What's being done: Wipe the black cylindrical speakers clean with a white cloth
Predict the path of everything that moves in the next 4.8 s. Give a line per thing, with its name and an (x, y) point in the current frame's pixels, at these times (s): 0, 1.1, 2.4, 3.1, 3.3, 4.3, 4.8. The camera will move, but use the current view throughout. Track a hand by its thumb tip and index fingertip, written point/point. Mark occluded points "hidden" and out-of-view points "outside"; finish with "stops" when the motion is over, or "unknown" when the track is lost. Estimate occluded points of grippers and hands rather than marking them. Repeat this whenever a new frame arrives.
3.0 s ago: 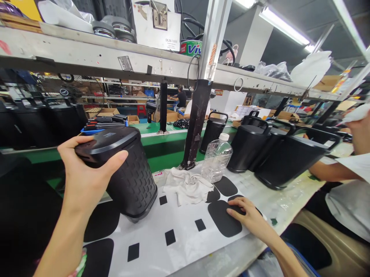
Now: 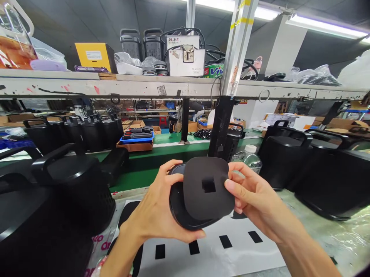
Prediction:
black cylindrical speaker: (191, 200) (191, 195) (194, 198) (196, 200) (194, 199) (191, 194) (155, 176)
black pad with square cutout: (208, 188) (200, 190) (202, 193) (201, 195) (200, 194) (194, 192) (150, 156)
left hand: (199, 236)/(188, 174) (196, 237)/(177, 156) (200, 240)/(182, 160) (200, 242)/(183, 161) (199, 242)/(179, 159) (192, 235)/(179, 165) (150, 178)/(133, 152)
right hand: (227, 180)/(227, 174) (214, 180)/(217, 175) (213, 181)/(220, 177) (210, 183)/(218, 178) (208, 181)/(216, 178) (211, 163)/(226, 172) (210, 184)/(208, 177)

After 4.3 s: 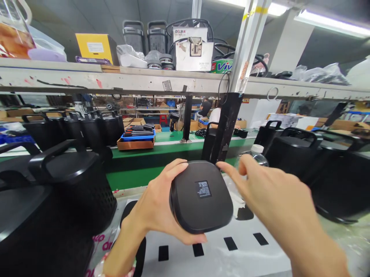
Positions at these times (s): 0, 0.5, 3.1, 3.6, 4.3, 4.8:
black cylindrical speaker: (201, 197) (161, 176) (167, 190) (167, 189) (169, 190) (170, 190)
black pad with square cutout: (203, 194) (155, 154) hidden hidden hidden hidden
white cloth: (235, 194) (235, 194) (279, 164) (280, 156) (281, 145) (248, 143)
clear plastic bottle with white cap: (252, 166) (252, 166) (255, 171) (252, 168) (248, 164) (238, 166)
left hand: (202, 240)/(188, 165) (157, 178)/(138, 150) (139, 149)/(136, 154) (139, 148)/(136, 154) (140, 150)/(138, 153) (138, 151)/(140, 154)
right hand: (222, 164)/(237, 173) (216, 185)/(213, 177) (285, 150)/(284, 151) unknown

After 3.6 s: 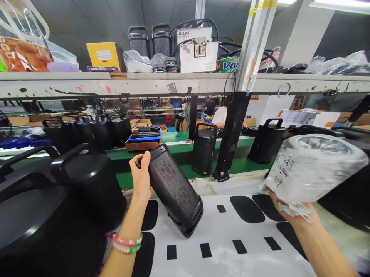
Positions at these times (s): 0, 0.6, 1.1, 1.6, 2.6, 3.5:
black cylindrical speaker: (174, 190) (175, 190) (177, 191) (177, 206) (182, 196) (189, 192)
black pad with square cutout: hidden hidden hidden hidden (165, 152) (177, 153)
white cloth: (293, 157) (295, 145) (257, 144) (179, 179) (190, 145) (204, 147)
clear plastic bottle with white cap: (262, 169) (257, 165) (248, 169) stops
left hand: (147, 150)/(144, 155) (148, 152)/(146, 154) (146, 153)/(147, 155) (152, 154)/(153, 154) (155, 156)/(155, 154) (169, 159)/(163, 153)

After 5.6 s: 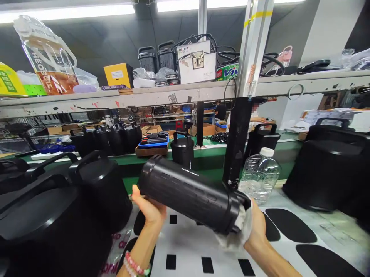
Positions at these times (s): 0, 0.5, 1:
black cylindrical speaker: (192, 195) (201, 222) (205, 222)
white cloth: hidden (273, 220) (189, 234)
left hand: (133, 185)/(152, 176) (163, 209)/(165, 203) (161, 214)/(163, 200)

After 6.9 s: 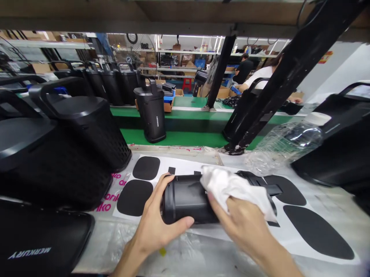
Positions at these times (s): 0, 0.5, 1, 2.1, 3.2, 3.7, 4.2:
white cloth: (234, 192) (234, 201) (216, 186) (268, 181) hidden hidden hidden
right hand: (205, 206)/(202, 213) (219, 209)/(215, 212) (212, 195)/(214, 206) (248, 189)/(247, 201) unknown

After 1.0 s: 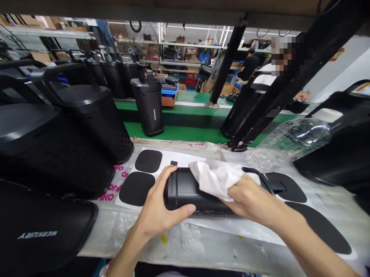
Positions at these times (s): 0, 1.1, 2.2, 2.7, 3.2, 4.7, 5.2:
white cloth: (220, 179) (274, 175) hidden hidden hidden (235, 195) (222, 190)
right hand: (215, 188)/(217, 198) (252, 182)/(251, 194) unknown

